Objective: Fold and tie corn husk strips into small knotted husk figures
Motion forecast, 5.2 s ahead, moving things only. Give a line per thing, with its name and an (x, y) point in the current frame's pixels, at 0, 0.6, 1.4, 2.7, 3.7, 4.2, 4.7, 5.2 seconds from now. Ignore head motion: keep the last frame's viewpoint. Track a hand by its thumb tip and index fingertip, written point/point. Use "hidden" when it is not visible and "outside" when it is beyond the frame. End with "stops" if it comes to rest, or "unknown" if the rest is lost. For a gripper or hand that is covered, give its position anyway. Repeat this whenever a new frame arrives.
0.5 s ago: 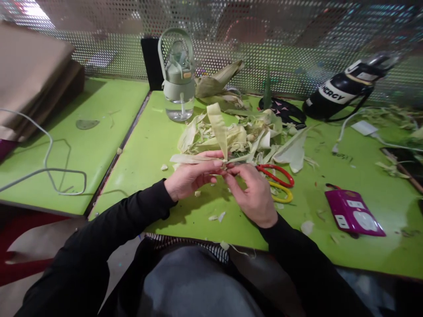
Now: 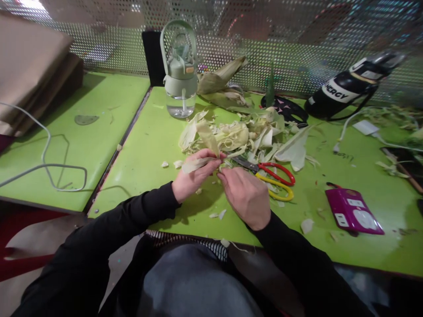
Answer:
knotted corn husk strips: (219, 158) (222, 170) (214, 157) (225, 166) (223, 166) (226, 168) (224, 171) (228, 179)
left hand: (222, 159)/(220, 160) (226, 175)/(221, 171) (216, 156)/(217, 154) (234, 171)/(229, 172) (226, 168)/(224, 179) (223, 173)/(222, 180) (222, 181)/(219, 188) (225, 183)/(226, 188)
right hand: (220, 174)/(221, 176) (226, 168)/(230, 171) (229, 169)/(234, 162) (230, 169)/(233, 169) (226, 173)/(227, 167) (232, 167)/(235, 172) (225, 171)/(223, 170) (238, 171)/(225, 165)

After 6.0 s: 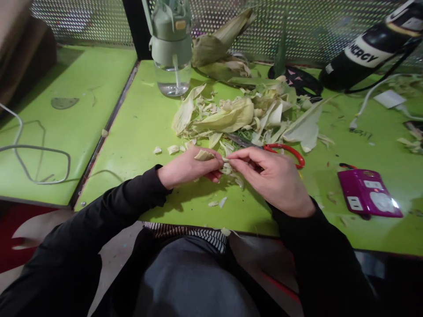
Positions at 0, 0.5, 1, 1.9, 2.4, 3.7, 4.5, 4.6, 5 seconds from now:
knotted corn husk strips: (223, 161) (227, 163) (227, 164) (232, 166) (229, 165) (223, 142) (220, 140) stops
left hand: (224, 161)/(226, 167) (227, 168)/(231, 164) (229, 170)/(228, 166) (237, 176)/(229, 168) (235, 173)/(225, 165) (230, 146)/(221, 140) (225, 142)/(213, 141) stops
right hand: (229, 160)/(226, 161) (234, 162)/(235, 165) (231, 164)/(231, 164) (239, 164)/(242, 162) (233, 166)/(237, 164) (225, 150)/(225, 147) (220, 160)/(220, 161) (219, 159)/(219, 159) (221, 157)/(223, 172)

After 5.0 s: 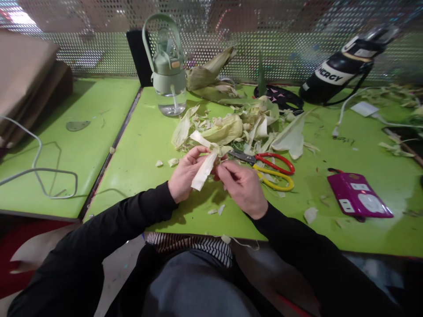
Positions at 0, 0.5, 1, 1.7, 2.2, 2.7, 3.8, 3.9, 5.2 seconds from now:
knotted corn husk strips: (215, 151) (215, 150) (221, 163) (230, 185) (225, 166) (215, 181) (224, 169) (223, 169) (229, 178)
left hand: (217, 154)/(209, 152) (214, 149)/(210, 150) (230, 175)/(224, 162) (235, 197)/(226, 198) (228, 173)/(231, 175) (225, 180)/(234, 173) (227, 176)/(221, 166) (228, 176)/(221, 166) (234, 179)/(226, 195)
right hand: (214, 168)/(218, 181) (210, 174)/(216, 184) (236, 157)/(247, 177) (227, 160)/(232, 170) (233, 164)/(233, 157) (209, 206)/(194, 210) (227, 166)/(238, 165) (228, 165)/(241, 165) (221, 166)/(230, 173)

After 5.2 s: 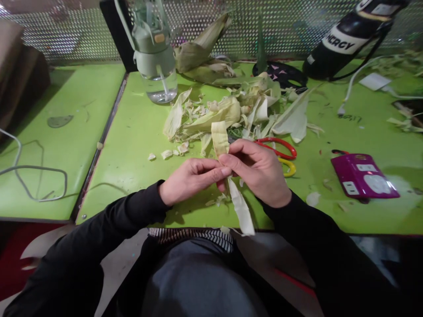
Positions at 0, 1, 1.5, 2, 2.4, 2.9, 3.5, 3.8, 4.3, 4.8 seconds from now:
knotted corn husk strips: (226, 167) (217, 154) (218, 158) (220, 154) (218, 149) (221, 155) (222, 158) (223, 157) (222, 157) (222, 151)
left hand: (232, 169)/(224, 186) (215, 155)/(221, 151) (223, 164)/(219, 162) (222, 157)/(218, 159) (220, 151)/(221, 152) (221, 159)/(222, 159) (221, 164)/(220, 160) (221, 162)/(222, 160) (222, 160)/(227, 159) (222, 149)/(219, 155)
right hand: (216, 156)/(227, 162) (219, 155)/(224, 157) (220, 156)/(225, 157) (221, 171)/(211, 172) (222, 163)/(222, 146) (235, 157)/(231, 159) (214, 172)/(215, 166) (219, 171)/(214, 170) (218, 175)/(215, 173) (223, 155)/(228, 160)

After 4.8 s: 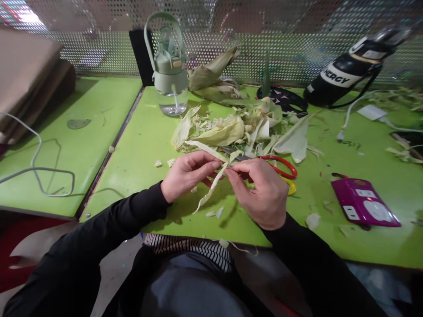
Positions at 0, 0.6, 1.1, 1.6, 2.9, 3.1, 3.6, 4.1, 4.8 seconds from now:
left hand: (225, 163)/(222, 167) (223, 173)/(227, 170) (221, 176)/(226, 172) (223, 168)/(226, 170) (231, 171)/(223, 178) (228, 169)/(219, 183) (222, 175)/(223, 176) (224, 167)/(220, 164) (223, 163)/(223, 160)
right hand: (226, 168)/(230, 173) (228, 170)/(226, 171) (221, 182)/(221, 186) (235, 172)/(234, 169) (232, 174)/(224, 162) (228, 173)/(223, 166) (228, 173)/(224, 171) (228, 164)/(223, 159) (224, 167)/(218, 156)

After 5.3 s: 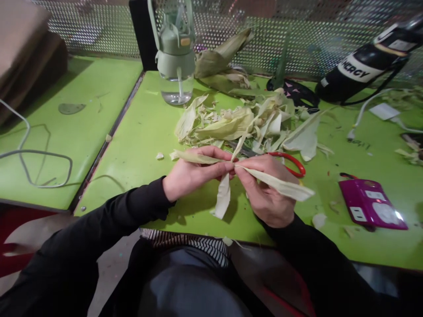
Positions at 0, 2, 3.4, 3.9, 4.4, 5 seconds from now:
knotted corn husk strips: (232, 164) (200, 149) hidden (197, 180) (215, 189) (218, 163)
clear water bottle with pale green lid and handle: (176, 61) (224, 37) hidden hidden (301, 76) hidden
left hand: (239, 165)/(231, 161) (199, 141)/(198, 140) unknown
right hand: (234, 168)/(230, 167) outside unknown

